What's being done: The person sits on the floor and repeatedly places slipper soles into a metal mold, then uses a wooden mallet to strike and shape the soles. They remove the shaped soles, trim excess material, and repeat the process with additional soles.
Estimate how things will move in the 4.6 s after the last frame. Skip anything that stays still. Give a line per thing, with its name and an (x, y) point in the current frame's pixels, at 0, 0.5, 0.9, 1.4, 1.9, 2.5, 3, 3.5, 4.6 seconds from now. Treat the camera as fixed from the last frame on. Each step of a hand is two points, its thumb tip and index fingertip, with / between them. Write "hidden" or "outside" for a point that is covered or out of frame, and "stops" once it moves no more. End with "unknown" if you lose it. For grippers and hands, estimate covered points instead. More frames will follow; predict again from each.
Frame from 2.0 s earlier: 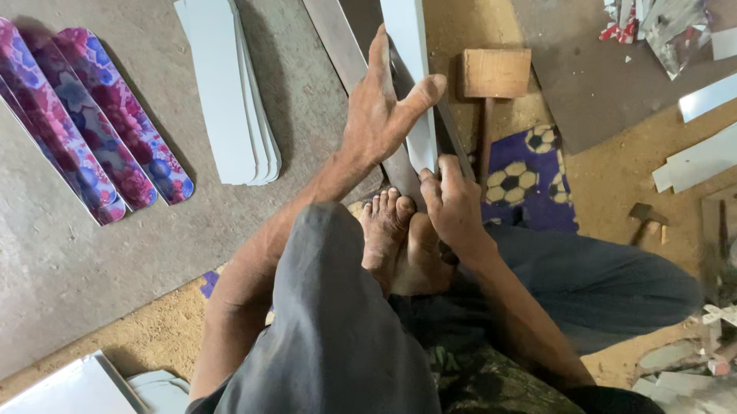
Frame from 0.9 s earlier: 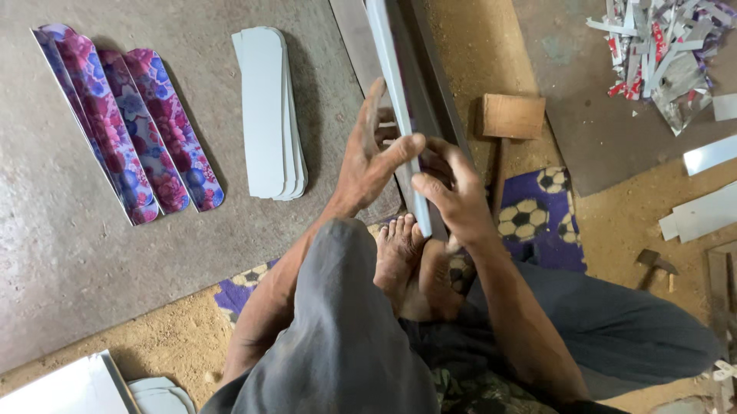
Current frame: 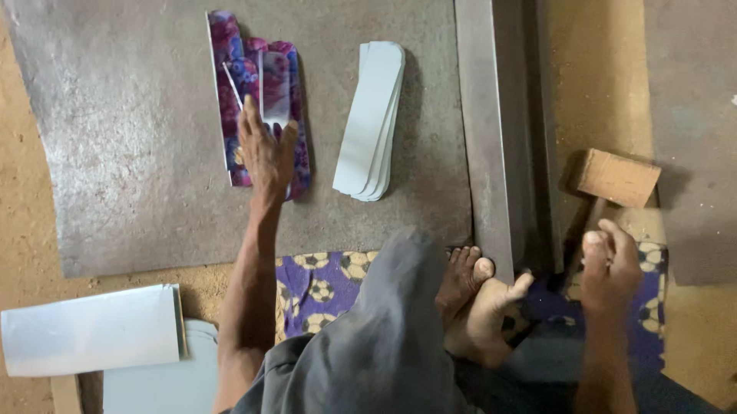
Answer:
pale blue metal strip with floral underside: (365, 117) (365, 117) (373, 119) (381, 123) (518, 106) (527, 129) (488, 130) (476, 117) (490, 109)
wooden mallet: (610, 193) (610, 193) (610, 193) (610, 193) (610, 193) (610, 193) (610, 193) (610, 193) (584, 193)
left hand: (295, 119)/(244, 89) (377, 150)/(340, 111) (371, 148)/(345, 122) (375, 133)/(368, 146) (526, 160)/(550, 116) (518, 128)/(559, 142) (482, 223)/(481, 200) (476, 173)/(463, 159) (490, 169)/(476, 151)
right hand: (594, 236)/(601, 223) (601, 255)/(620, 245) (587, 246)/(600, 232) (502, 246)/(522, 219) (491, 226)/(531, 218) (535, 237)/(530, 229) (507, 226)/(508, 220) (588, 246)/(621, 239) (592, 268)/(579, 270)

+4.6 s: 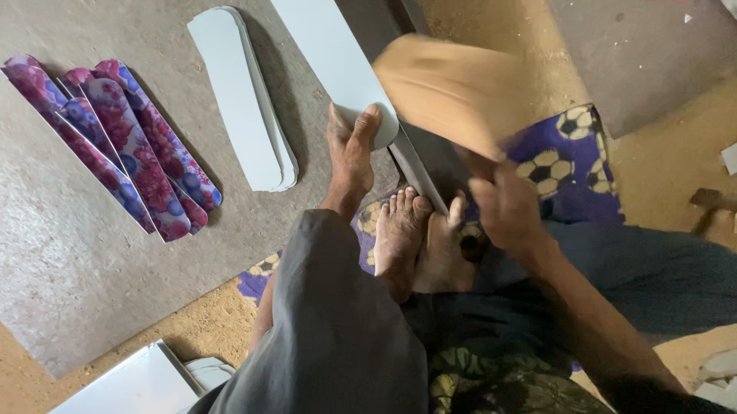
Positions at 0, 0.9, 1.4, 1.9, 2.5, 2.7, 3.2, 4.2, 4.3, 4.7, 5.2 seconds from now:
pale blue metal strip with floral underside: (332, 48) (329, 47) (329, 50) (331, 51) (326, 40) (325, 44) (387, 127) (387, 133) stops
wooden mallet: (455, 106) (662, 115) (548, 52) (713, 174) (568, 55) (464, 102) (538, 137) (468, 101) (472, 83) (441, 57) (664, 186)
left hand: (372, 110)/(357, 93) (372, 109)/(358, 91) (373, 110)/(358, 92) (374, 109)/(362, 88) (373, 108)/(365, 90) (373, 107)/(364, 90) (424, 197)/(422, 188) (361, 71)/(365, 61) (358, 77)/(360, 67) (355, 78)/(351, 66) (356, 80)/(353, 66)
right hand: (497, 176)/(491, 180) (566, 213)/(539, 188) (514, 160)/(505, 162) (726, 199)/(651, 172) (533, 161)/(507, 177) (479, 174)/(491, 173) (528, 223)/(515, 247) (501, 172)/(486, 190) (499, 159)/(482, 180) (477, 125)/(462, 152) (602, 195)/(562, 163)

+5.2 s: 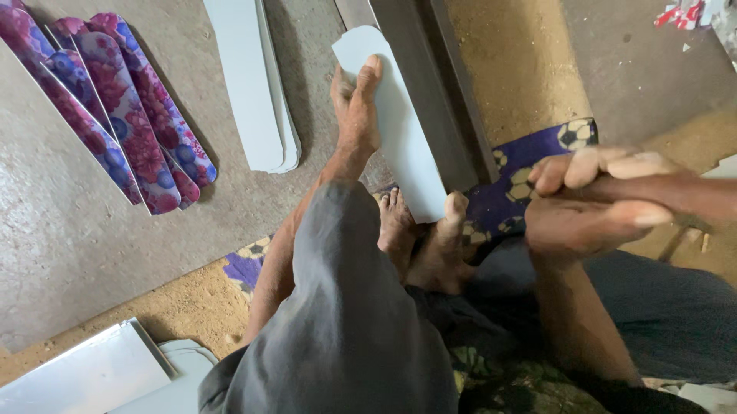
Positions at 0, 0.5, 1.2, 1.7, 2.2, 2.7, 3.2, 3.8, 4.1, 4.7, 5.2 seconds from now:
pale blue metal strip with floral underside: (394, 124) (394, 126) (397, 125) (395, 126) (397, 126) (383, 93) stops
wooden mallet: (685, 195) (562, 127) (698, 97) (462, 45) (469, 100) (453, 73) (667, 150) (578, 90) (440, 60) (462, 137) (507, 80)
left hand: (374, 66)/(369, 51) (371, 66)/(366, 50) (373, 68)/(355, 59) (374, 62)/(367, 46) (428, 184)/(395, 125) (416, 152)/(379, 90) stops
right hand: (614, 202)/(577, 168) (544, 192)/(523, 187) (597, 134)/(551, 129) (477, 125)/(471, 139) (484, 177)/(492, 177) (474, 156)/(494, 163) (564, 197)/(551, 185) (553, 188)/(546, 180) (486, 133)/(485, 133) (502, 206)/(498, 201) (514, 154)/(492, 173)

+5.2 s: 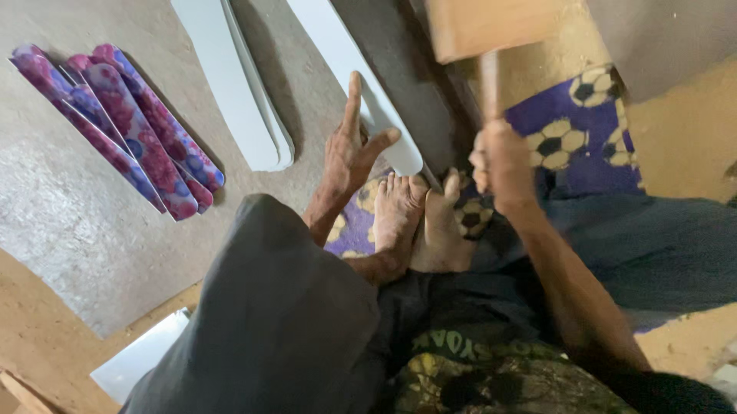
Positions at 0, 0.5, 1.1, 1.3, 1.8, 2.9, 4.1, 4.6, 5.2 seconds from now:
pale blue metal strip with floral underside: (355, 76) (356, 80) (355, 76) (351, 76) (355, 83) (382, 121) (388, 121) (343, 165) (343, 169)
wooden mallet: (491, 37) (673, 81) (717, 100) (456, 116) (702, 165) (607, 29) (440, 12) (439, 83) (439, 83)
left hand: (398, 134)/(351, 74) (391, 137)/(347, 84) (398, 134)/(351, 77) (389, 125)/(333, 77) (348, 68)/(355, 71) (372, 107)/(391, 112) (373, 103)/(392, 107) (355, 142)/(368, 120) (388, 166)/(369, 118)
right hand: (508, 120)/(488, 143) (586, 164)/(541, 160) (587, 187)/(560, 182) (486, 192)/(491, 201) (640, 190)/(585, 175) (534, 131)/(518, 132) (462, 108)/(466, 140) (466, 135)/(463, 121) (417, 134)/(420, 126)

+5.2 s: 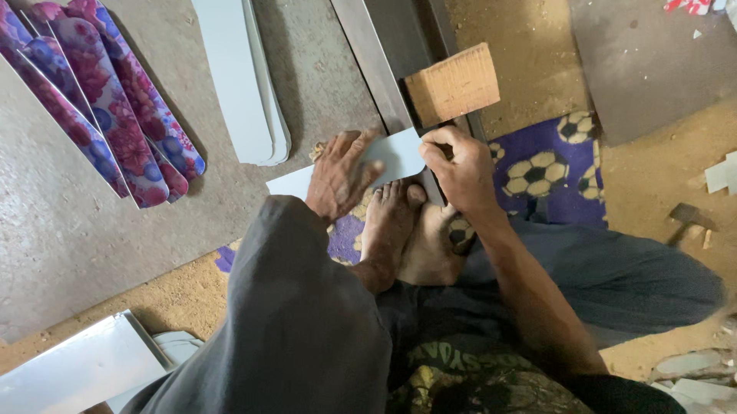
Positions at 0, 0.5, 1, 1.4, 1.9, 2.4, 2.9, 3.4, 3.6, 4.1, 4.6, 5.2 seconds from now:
wooden mallet: (455, 99) (455, 99) (457, 99) (455, 111) (665, 283) (639, 208) (659, 270) (665, 218) (631, 130) (454, 137) (472, 134) (472, 134)
left hand: (391, 173)/(376, 124) (419, 181)/(400, 122) (419, 182)/(401, 121) (418, 184)/(399, 123) (417, 185)/(398, 123) (417, 189)/(401, 126) (416, 185)/(400, 125) (414, 185)/(398, 124) (412, 187)/(396, 126) (407, 181)/(427, 126) (232, 140)/(213, 133) (381, 167)/(378, 139)
right hand: (426, 146)/(429, 138) (475, 169)/(484, 154) (482, 191)/(469, 193) (478, 197)/(467, 217) (574, 269)/(558, 240) (540, 261)/(529, 259) (609, 265)/(567, 248) (620, 244)/(561, 235) (559, 208)/(521, 219) (466, 208)/(466, 210) (459, 188)/(461, 173) (435, 170)/(433, 160)

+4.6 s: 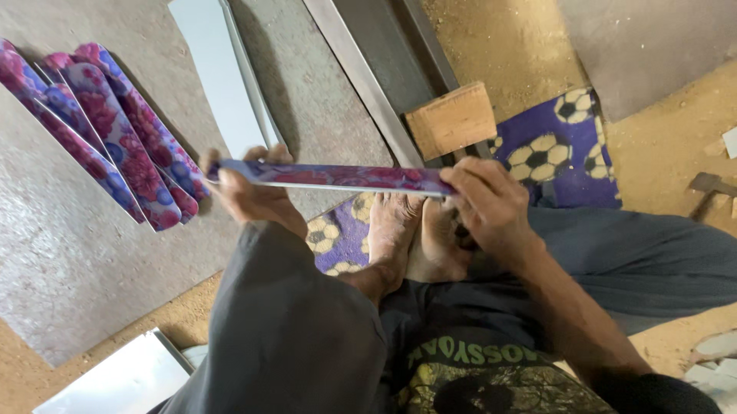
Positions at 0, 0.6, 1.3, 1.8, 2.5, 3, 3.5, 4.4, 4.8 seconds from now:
pale blue metal strip with floral underside: (334, 177) (334, 176) (336, 169) (337, 170) (338, 166) (343, 158) (371, 104) (337, 69) (346, 70)
wooden mallet: (453, 130) (453, 130) (455, 130) (444, 123) (640, 93) (456, 120) (450, 122) (450, 125) (463, 117)
left hand: (224, 160)/(208, 155) (370, 170)/(365, 143) (380, 136)/(381, 114) (380, 134)/(381, 114) (378, 135)/(379, 113) (360, 110)/(356, 87) (327, 72)/(334, 57) (380, 145)/(380, 130) (381, 136)/(381, 123)
right hand: (446, 182)/(445, 168) (422, 167)/(420, 158) (479, 198)/(472, 219) (506, 192)/(502, 201) (599, 171)/(554, 177) (478, 184)/(473, 206) (419, 160)/(415, 153) (463, 207)/(462, 212) (487, 198)/(482, 204)

